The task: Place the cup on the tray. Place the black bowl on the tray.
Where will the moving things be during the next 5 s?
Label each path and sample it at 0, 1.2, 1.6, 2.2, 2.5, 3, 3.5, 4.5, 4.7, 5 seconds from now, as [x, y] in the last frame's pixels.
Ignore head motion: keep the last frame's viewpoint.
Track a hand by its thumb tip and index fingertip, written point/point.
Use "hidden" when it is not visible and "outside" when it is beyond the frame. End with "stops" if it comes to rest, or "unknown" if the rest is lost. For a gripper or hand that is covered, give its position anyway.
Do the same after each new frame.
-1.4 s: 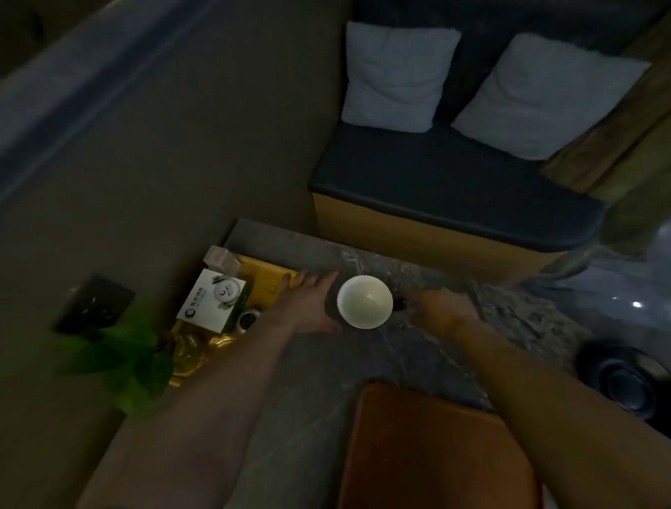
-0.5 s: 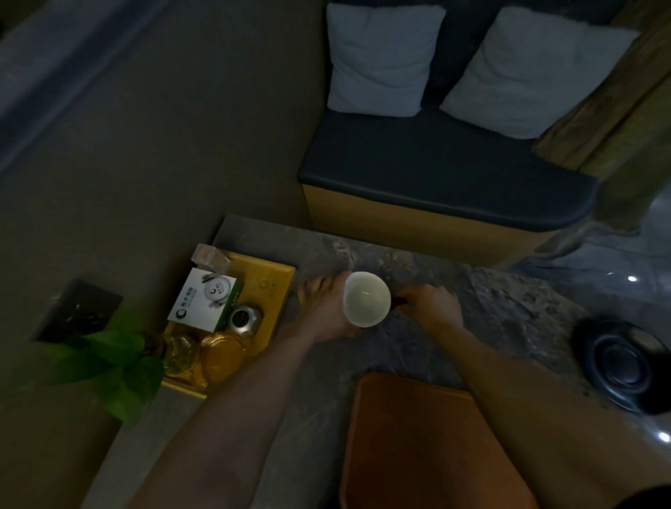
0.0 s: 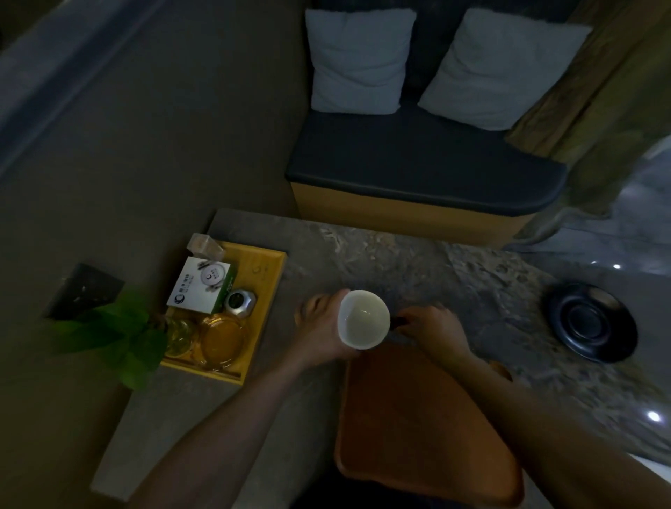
white-lined cup with dark handle: [364, 320] [372, 367] stops
left hand: [369, 350]/[352, 292] [364, 395]/[346, 331] [367, 420]/[352, 393] outside/[489, 486] outside/[541, 507] [541, 467]/[533, 446] [521, 380]/[509, 354] [561, 343]/[552, 282] [562, 350]/[552, 282] [570, 354]/[552, 284]
right hand: [399, 327]/[393, 321] [403, 393]/[399, 379] [434, 430]/[433, 412] outside outside outside outside [620, 366]/[635, 306] [615, 366]/[637, 304] [612, 366]/[634, 302]

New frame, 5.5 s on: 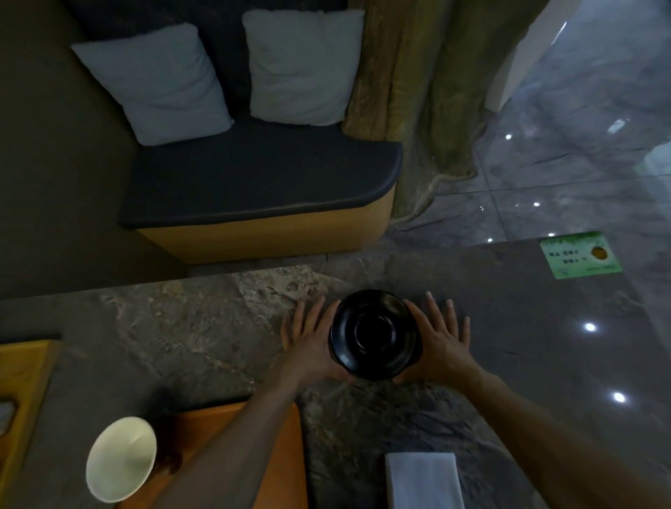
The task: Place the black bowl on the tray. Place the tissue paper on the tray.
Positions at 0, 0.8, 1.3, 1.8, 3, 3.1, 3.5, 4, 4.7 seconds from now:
shallow black bowl: [374, 335] [364, 450] [311, 496] outside [247, 486] [244, 482] stops
left hand: [361, 377]/[337, 302] outside/[303, 412] outside/[254, 451] outside/[201, 477] outside/[194, 455] outside/[189, 458] outside/[196, 482] outside outside/[376, 483]
right hand: [392, 382]/[407, 299] outside/[395, 381] outside/[347, 418] outside/[290, 444] outside/[288, 427] outside/[288, 428] outside/[301, 458] outside outside/[478, 499]

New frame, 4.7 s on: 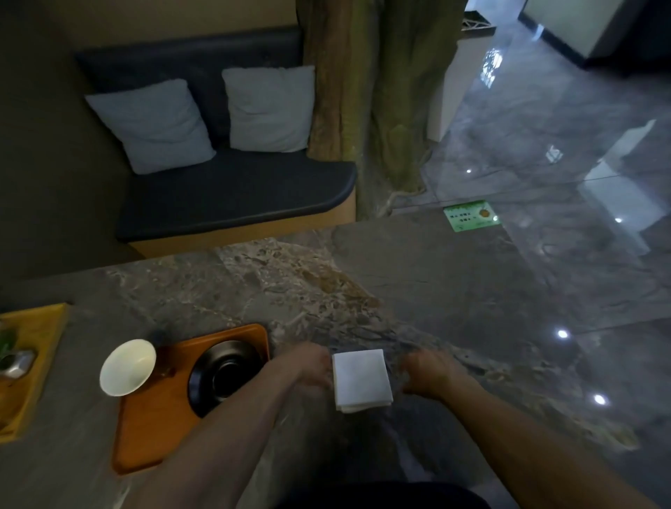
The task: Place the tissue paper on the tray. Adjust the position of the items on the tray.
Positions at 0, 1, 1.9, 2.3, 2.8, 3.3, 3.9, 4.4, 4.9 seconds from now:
folded white tissue paper: [362, 380] [363, 383] [315, 414] [208, 434] [112, 455] [122, 443] [120, 434] [110, 435] [91, 432]
left hand: [330, 383]/[325, 372] [345, 373]/[339, 357] [282, 390]/[282, 388] [169, 412]/[184, 402] [111, 431]/[107, 406] [121, 452]/[117, 423] [136, 440]/[123, 414] [126, 450]/[125, 421] [98, 403]/[100, 357]
right hand: [394, 384]/[396, 369] [381, 382]/[380, 355] [334, 369]/[334, 370] [246, 383]/[243, 384] [159, 408]/[165, 405] [153, 449]/[174, 406] [163, 434]/[171, 400] [158, 443]/[176, 402] [157, 395]/[166, 360]

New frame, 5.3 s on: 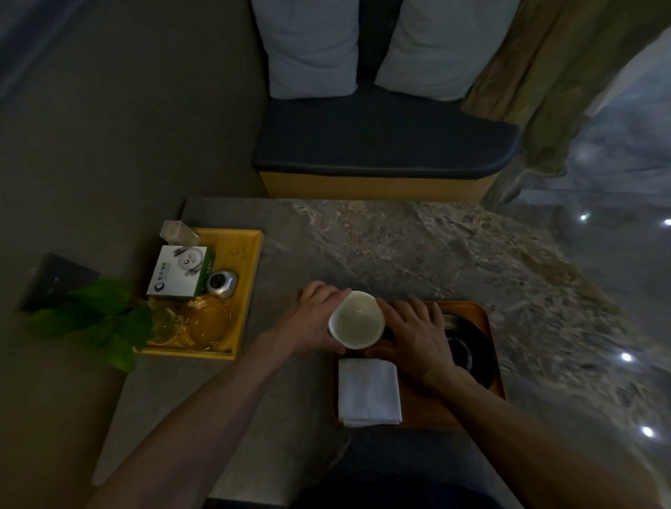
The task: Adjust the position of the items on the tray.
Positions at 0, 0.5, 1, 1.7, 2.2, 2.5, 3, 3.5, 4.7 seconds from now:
left hand: [345, 349]/[347, 287] [351, 352]/[344, 292] [356, 358]/[338, 294] [356, 352]/[346, 291] [358, 349]/[350, 289] [357, 349]/[342, 289] [368, 379]/[358, 362] [427, 395]/[411, 344] [436, 393]/[406, 332]
right hand: [365, 350]/[378, 298] [365, 348]/[374, 297] [378, 335]/[380, 296] [404, 318]/[394, 310] [406, 320]/[397, 308] [403, 324]/[398, 309] [446, 389]/[452, 361] [491, 411]/[499, 356] [480, 396]/[494, 336]

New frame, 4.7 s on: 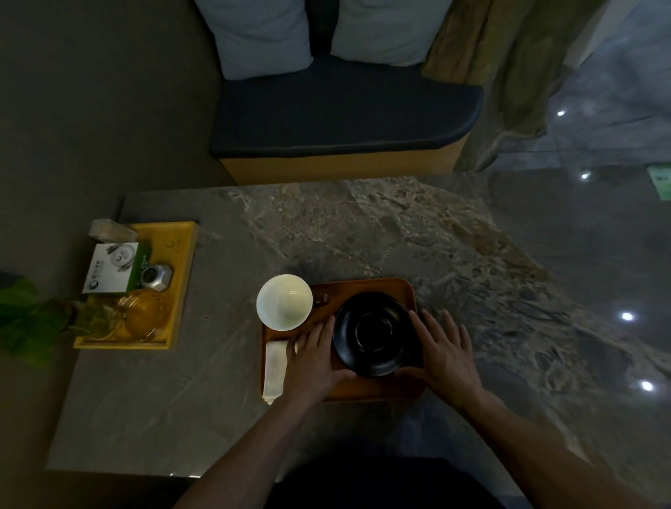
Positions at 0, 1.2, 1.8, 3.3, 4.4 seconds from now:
left hand: [356, 369]/[329, 313] [351, 375]/[325, 318] [352, 374]/[325, 318] [270, 409]/[272, 374] [272, 395]/[272, 364]
right hand: [394, 370]/[415, 311] [391, 372]/[411, 315] [389, 373]/[410, 315] [318, 413]/[318, 373] [316, 403]/[317, 365]

